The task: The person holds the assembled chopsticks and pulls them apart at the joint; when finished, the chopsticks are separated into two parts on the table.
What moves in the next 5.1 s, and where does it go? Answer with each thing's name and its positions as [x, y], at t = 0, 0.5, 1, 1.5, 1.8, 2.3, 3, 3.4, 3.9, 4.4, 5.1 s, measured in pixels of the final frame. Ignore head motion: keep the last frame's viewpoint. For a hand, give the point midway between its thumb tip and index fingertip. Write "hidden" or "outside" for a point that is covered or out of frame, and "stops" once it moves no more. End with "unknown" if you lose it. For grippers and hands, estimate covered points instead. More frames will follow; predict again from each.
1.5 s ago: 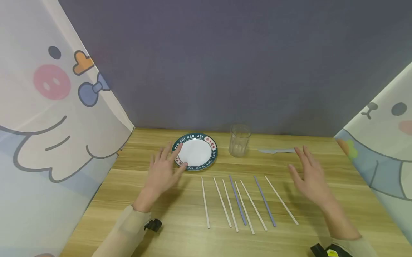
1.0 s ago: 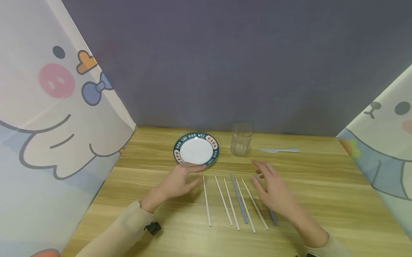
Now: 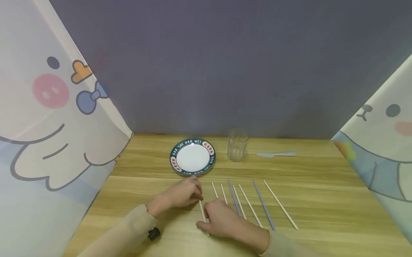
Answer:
white chopstick half: [200, 198] [198, 199] [212, 188] [217, 187] [218, 186] [221, 189] [220, 188] [221, 180] [222, 181] [188, 169] [188, 182]
white chopstick half: [205, 221] [218, 209] [233, 188] [238, 188] [240, 187] [242, 190] [242, 188] [243, 181] [244, 183] [285, 161] [298, 181]
left hand: [200, 204] [200, 207] [221, 192] [225, 192] [227, 191] [228, 194] [228, 192] [229, 185] [231, 188] [196, 174] [193, 186]
right hand: [202, 229] [218, 216] [230, 197] [235, 196] [237, 194] [240, 197] [240, 196] [239, 190] [240, 191] [283, 169] [297, 186]

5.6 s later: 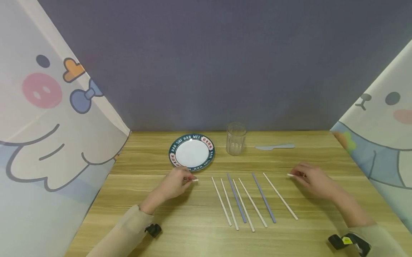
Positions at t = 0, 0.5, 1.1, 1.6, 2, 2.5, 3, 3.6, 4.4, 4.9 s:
white chopstick half: [216, 189] [216, 189] [216, 189] [216, 189] [216, 189] [217, 193] [215, 193] [216, 185] [220, 181] [185, 174]
white chopstick half: [226, 213] [226, 213] [226, 213] [226, 213] [226, 213] [226, 213] [226, 214] [237, 189] [243, 181] [284, 170]
left hand: [192, 185] [192, 186] [194, 188] [206, 186] [217, 191] [222, 195] [217, 197] [219, 188] [228, 183] [191, 176]
right hand: [296, 181] [294, 182] [295, 180] [279, 175] [252, 191] [228, 210] [224, 217] [236, 195] [238, 188] [282, 174]

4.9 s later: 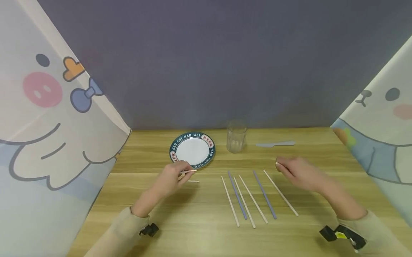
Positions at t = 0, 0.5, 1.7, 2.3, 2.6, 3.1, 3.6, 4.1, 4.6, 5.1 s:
white chopstick half: [186, 172] [190, 179] [189, 186] [184, 186] stops
white chopstick half: [284, 167] [296, 171] [297, 182] [301, 183] stops
white chopstick half: [226, 189] [226, 189] [226, 189] [226, 189] [227, 190] [227, 193] [222, 190] [224, 173] [223, 175] [221, 178]
white chopstick half: [234, 214] [234, 214] [234, 214] [234, 214] [235, 216] [235, 217] [242, 202] [247, 175] stops
left hand: [192, 175] [193, 183] [193, 189] [221, 190] [227, 194] [225, 198] [223, 196] [232, 179] stops
right hand: [282, 171] [293, 175] [292, 185] [254, 194] [239, 203] [233, 214] [238, 204] [238, 182] stops

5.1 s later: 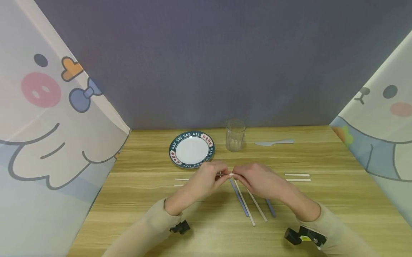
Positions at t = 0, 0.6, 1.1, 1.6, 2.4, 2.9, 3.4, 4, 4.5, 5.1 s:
white chopstick half: [220, 176] [221, 175] [222, 174] [222, 175] [221, 175] [222, 176] [216, 172] [190, 177] [190, 192] [189, 187]
white chopstick half: [243, 176] [244, 175] [244, 175] [244, 175] [243, 175] [244, 175] [250, 168] [293, 167] [298, 183] [297, 184]
left hand: [230, 180] [232, 179] [232, 180] [232, 180] [231, 180] [231, 181] [220, 176] [194, 181] [192, 197] [193, 191]
right hand: [236, 183] [239, 182] [240, 182] [240, 182] [240, 182] [241, 183] [255, 171] [292, 171] [299, 187] [295, 188]

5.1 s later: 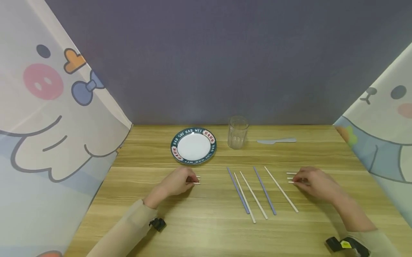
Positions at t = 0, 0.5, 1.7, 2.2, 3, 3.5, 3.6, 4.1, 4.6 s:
blue chopstick half: [233, 179] [233, 179] [231, 188] [225, 180] [224, 179] [197, 184] [195, 187] [192, 190] [193, 191]
blue chopstick half: [243, 202] [243, 202] [246, 201] [246, 182] [248, 180] [272, 175] [279, 177] [299, 182] [307, 192]
left hand: [194, 188] [217, 180] [232, 192] [229, 185] [226, 185] [200, 190] [198, 192] [193, 195] [193, 196]
right hand: [296, 188] [268, 186] [244, 202] [241, 185] [244, 184] [270, 180] [276, 181] [297, 187] [304, 196]

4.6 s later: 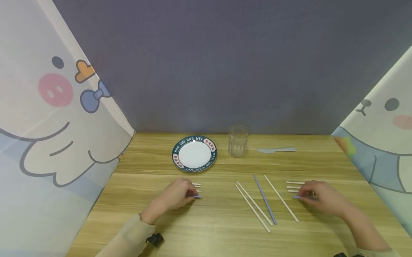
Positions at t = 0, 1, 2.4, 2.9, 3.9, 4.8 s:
white chopstick: [252, 208] [252, 208] [254, 210] [253, 213] [240, 188] [246, 183]
left hand: [193, 202] [196, 199] [247, 203] [244, 209] [240, 198] [242, 192]
right hand: [304, 204] [304, 205] [261, 218] [257, 225] [246, 200] [254, 194]

